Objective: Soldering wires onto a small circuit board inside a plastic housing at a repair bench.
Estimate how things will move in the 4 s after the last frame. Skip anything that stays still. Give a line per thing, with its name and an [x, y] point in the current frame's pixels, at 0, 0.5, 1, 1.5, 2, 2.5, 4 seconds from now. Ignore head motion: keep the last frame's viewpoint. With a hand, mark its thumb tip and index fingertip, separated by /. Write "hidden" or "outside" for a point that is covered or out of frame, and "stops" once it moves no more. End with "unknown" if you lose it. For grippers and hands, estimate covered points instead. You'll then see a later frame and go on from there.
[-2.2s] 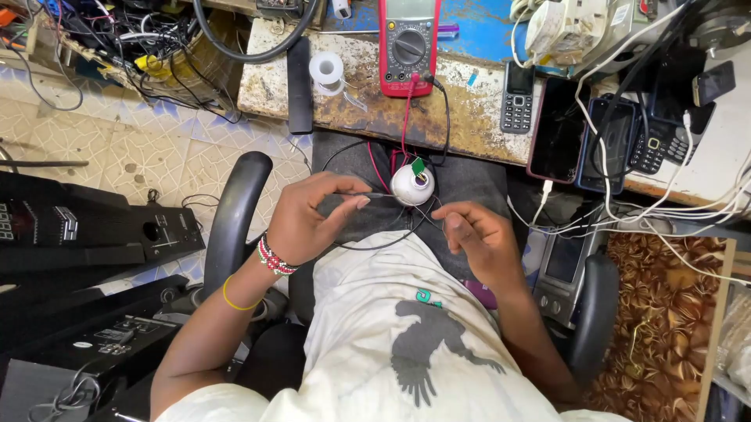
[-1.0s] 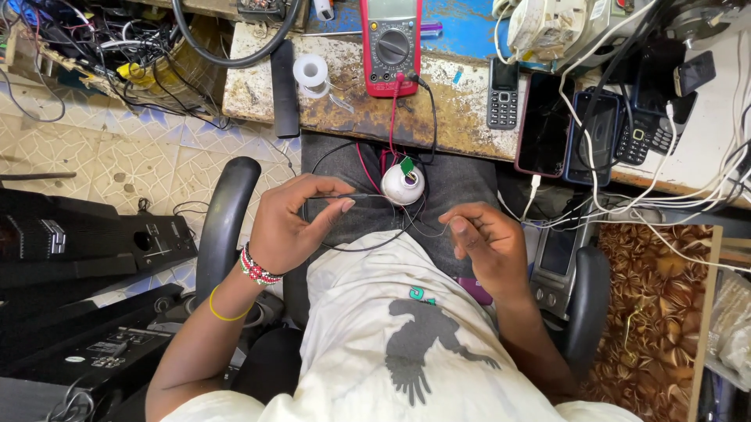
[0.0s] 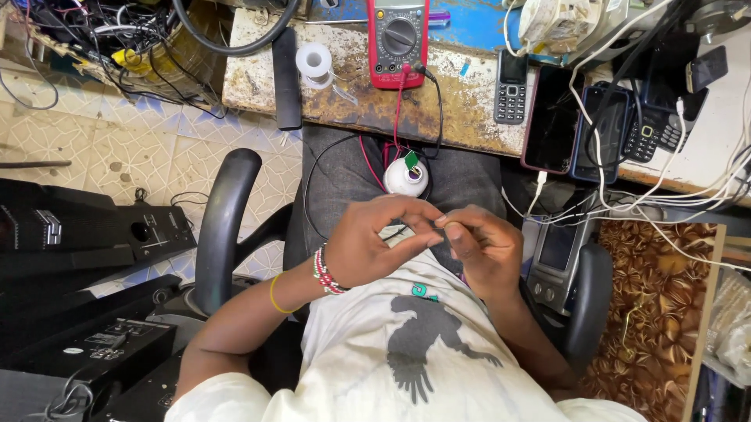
thin silver solder wire: [440, 229] [448, 225] [452, 221] [456, 222] [454, 215] [439, 213] [426, 228]
left hand: [439, 238]/[440, 218] [420, 214]/[436, 229] [388, 196]/[423, 227] [380, 207]/[418, 253] [358, 183]/[423, 229] [414, 235]/[421, 186] [420, 237]/[416, 225]
right hand: [450, 226]/[442, 226] [463, 224]/[458, 218] [491, 211]/[481, 207] [510, 201]/[501, 196] [512, 198]/[503, 193] [457, 224]/[459, 216] [437, 227]/[432, 221]

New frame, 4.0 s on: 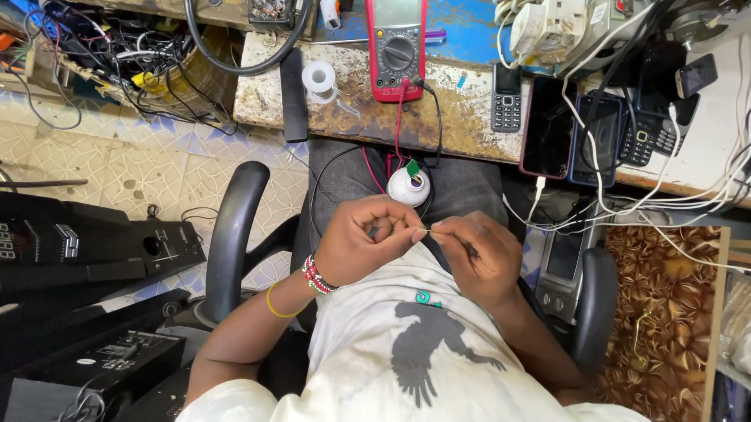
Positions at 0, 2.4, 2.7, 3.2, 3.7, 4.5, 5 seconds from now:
thin silver solder wire: [428, 231] hidden [401, 195] [403, 195] [399, 190] stops
small green circuit board: [412, 169] [409, 186] [408, 185] [405, 179] stops
soldering iron with clear and black handle: hidden [595, 193] [521, 197] [499, 196] [488, 191] [519, 215] [436, 175]
left hand: [423, 239]/[418, 228] [399, 191]/[390, 188] [398, 198]/[392, 195] [398, 198]/[394, 196] [396, 195]/[389, 194] stops
right hand: [438, 229]/[434, 223] [606, 211]/[614, 188] [539, 196]/[532, 196] [515, 207]/[520, 198] [495, 198]/[504, 193] [486, 238]/[479, 226] [409, 191]/[415, 192]

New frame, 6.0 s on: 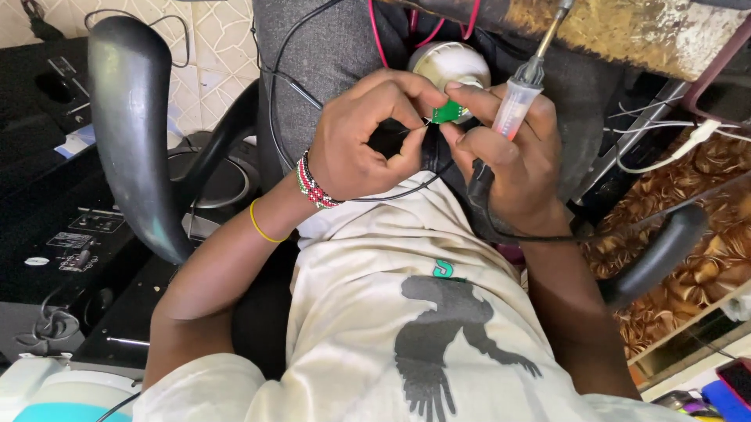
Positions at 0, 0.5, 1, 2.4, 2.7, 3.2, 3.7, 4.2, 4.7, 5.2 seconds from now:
soldering iron with clear and black handle: [516, 105] [523, 106] [523, 104] [684, 227] [684, 208] [633, 194] [606, 190] [574, 177] [564, 166] [567, 164]
right hand: [450, 123]/[468, 138] [448, 123]/[470, 138] [451, 118]/[468, 130] [696, 330]/[703, 229] [700, 267]/[703, 213] [662, 216]/[678, 202] [636, 211]/[643, 190] [597, 192]/[604, 166] [584, 178]/[591, 152] [592, 178]/[594, 152]

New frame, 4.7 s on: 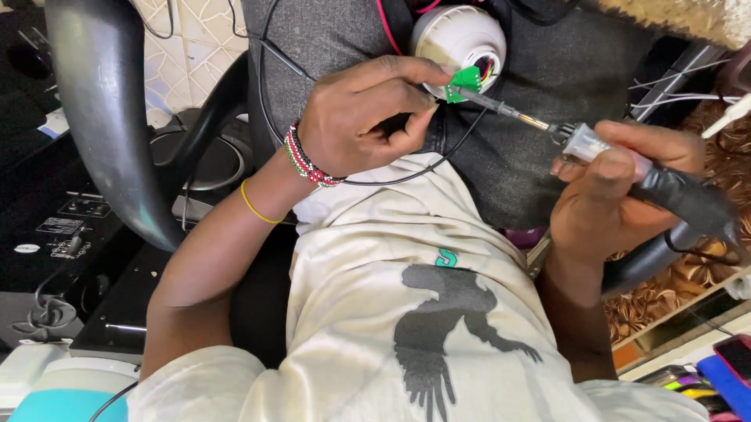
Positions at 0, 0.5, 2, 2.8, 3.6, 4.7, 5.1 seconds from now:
soldering iron with clear and black handle: [587, 145] [590, 143] [582, 146] [574, 155] [574, 151] [571, 156] [574, 159]
right hand: [612, 160]/[616, 129] [621, 160]/[620, 129] [608, 154]/[612, 128] [598, 159]/[609, 142] [599, 152]/[603, 139] [593, 164]/[607, 142] [600, 169]/[611, 149]

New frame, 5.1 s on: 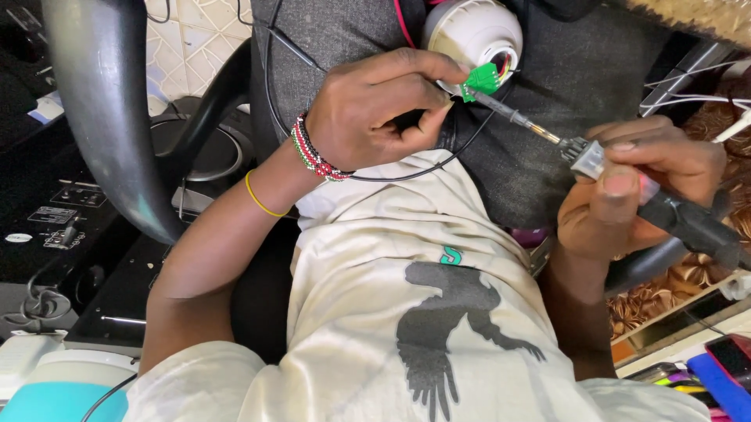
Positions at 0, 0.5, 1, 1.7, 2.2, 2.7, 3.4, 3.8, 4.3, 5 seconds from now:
right hand: [620, 171]/[630, 150] [629, 170]/[637, 154] [625, 171]/[633, 152] [622, 166]/[630, 147] [622, 160]/[630, 144] [623, 153]/[628, 143] [623, 154]/[629, 143] [623, 154]/[629, 146] [623, 156]/[628, 143] [623, 161]/[627, 149]

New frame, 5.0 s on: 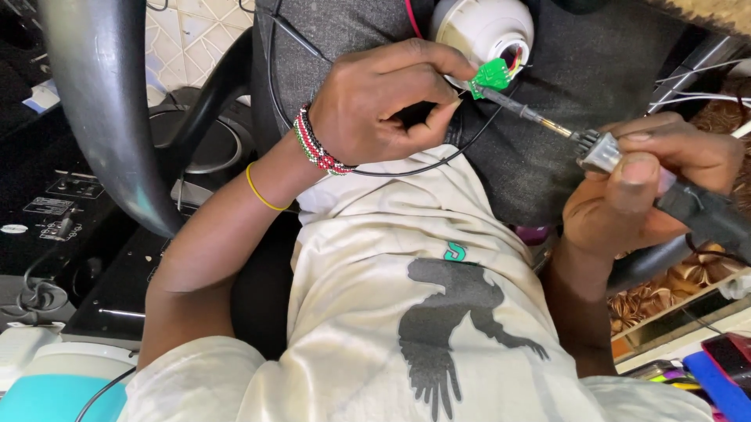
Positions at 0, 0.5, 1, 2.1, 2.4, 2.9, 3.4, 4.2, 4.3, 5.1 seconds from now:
soldering iron with clear and black handle: [603, 154] [600, 151] [592, 156] [596, 155] [598, 156] [598, 156] [599, 157] outside outside hidden
left hand: [454, 92]/[447, 104] [454, 93]/[448, 104] [455, 93]/[447, 106] [453, 92]/[445, 106] [451, 94]/[445, 106] [453, 94]/[443, 106] [452, 95]/[443, 108] [448, 99]/[443, 104] [447, 103]/[441, 106] [459, 108]/[457, 108]
right hand: [638, 158]/[640, 146] [634, 151]/[637, 143] [614, 157]/[624, 148] [630, 151]/[625, 143] [631, 149]/[623, 149] [635, 150]/[621, 147] [640, 168]/[624, 151] outside/[731, 256] outside unknown

